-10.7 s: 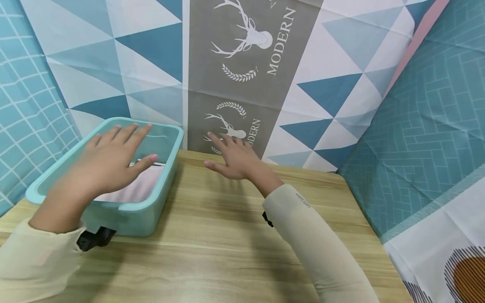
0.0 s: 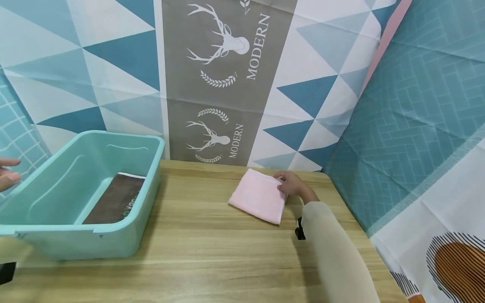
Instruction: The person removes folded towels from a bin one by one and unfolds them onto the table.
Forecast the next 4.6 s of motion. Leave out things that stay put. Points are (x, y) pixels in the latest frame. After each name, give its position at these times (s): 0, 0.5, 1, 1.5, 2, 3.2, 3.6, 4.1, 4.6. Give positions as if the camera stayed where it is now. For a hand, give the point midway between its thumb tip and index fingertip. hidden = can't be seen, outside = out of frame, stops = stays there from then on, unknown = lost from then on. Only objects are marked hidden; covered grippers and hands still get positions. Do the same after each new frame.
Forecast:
pink towel: (259, 196) (259, 196) (259, 196) (259, 195) (260, 196) (258, 199) (255, 201) (253, 201) (259, 206)
right hand: (272, 183) (272, 184) (272, 184) (272, 184) (272, 184) (269, 193) (268, 198) (257, 192) (267, 205)

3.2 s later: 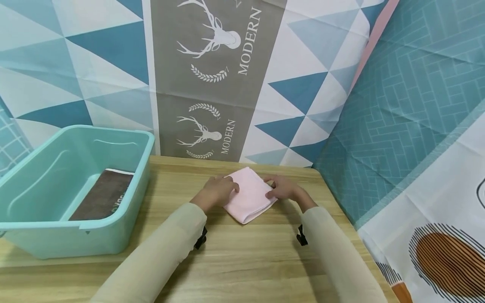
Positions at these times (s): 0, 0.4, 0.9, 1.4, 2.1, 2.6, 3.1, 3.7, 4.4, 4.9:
pink towel: (249, 194) (247, 197) (245, 197) (251, 202) (252, 210) (252, 208) (252, 209) stops
left hand: (228, 195) (225, 195) (235, 212) (235, 218) (237, 223) (254, 225) (259, 232) (256, 227) (258, 212) (248, 197)
right hand: (261, 189) (260, 194) (248, 188) (258, 200) (267, 200) (269, 191) (269, 197) (272, 193) stops

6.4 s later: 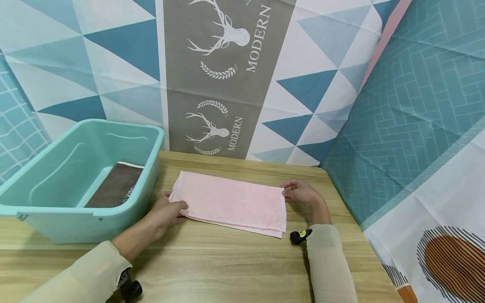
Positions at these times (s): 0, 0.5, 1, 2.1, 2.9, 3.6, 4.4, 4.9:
pink towel: (230, 202) (231, 202) (232, 203) (230, 203) (231, 203) (230, 207) (230, 219) (230, 220)
left hand: (173, 199) (179, 186) (199, 177) (214, 196) (213, 196) (211, 205) (209, 219) (200, 233)
right hand: (279, 191) (279, 191) (279, 191) (278, 187) (256, 193) (254, 210) (258, 223) (267, 235)

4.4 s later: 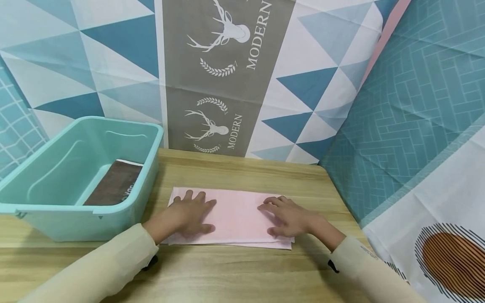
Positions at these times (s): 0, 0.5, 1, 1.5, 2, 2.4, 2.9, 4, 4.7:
pink towel: (230, 217) (230, 218) (230, 218) (230, 219) (230, 221) (230, 222) (231, 220) (231, 211) (232, 203)
left hand: (209, 217) (200, 231) (191, 239) (180, 239) (177, 240) (185, 227) (185, 198) (179, 168) (180, 155)
right hand: (258, 221) (267, 232) (277, 242) (287, 241) (287, 244) (286, 233) (285, 211) (287, 181) (284, 168)

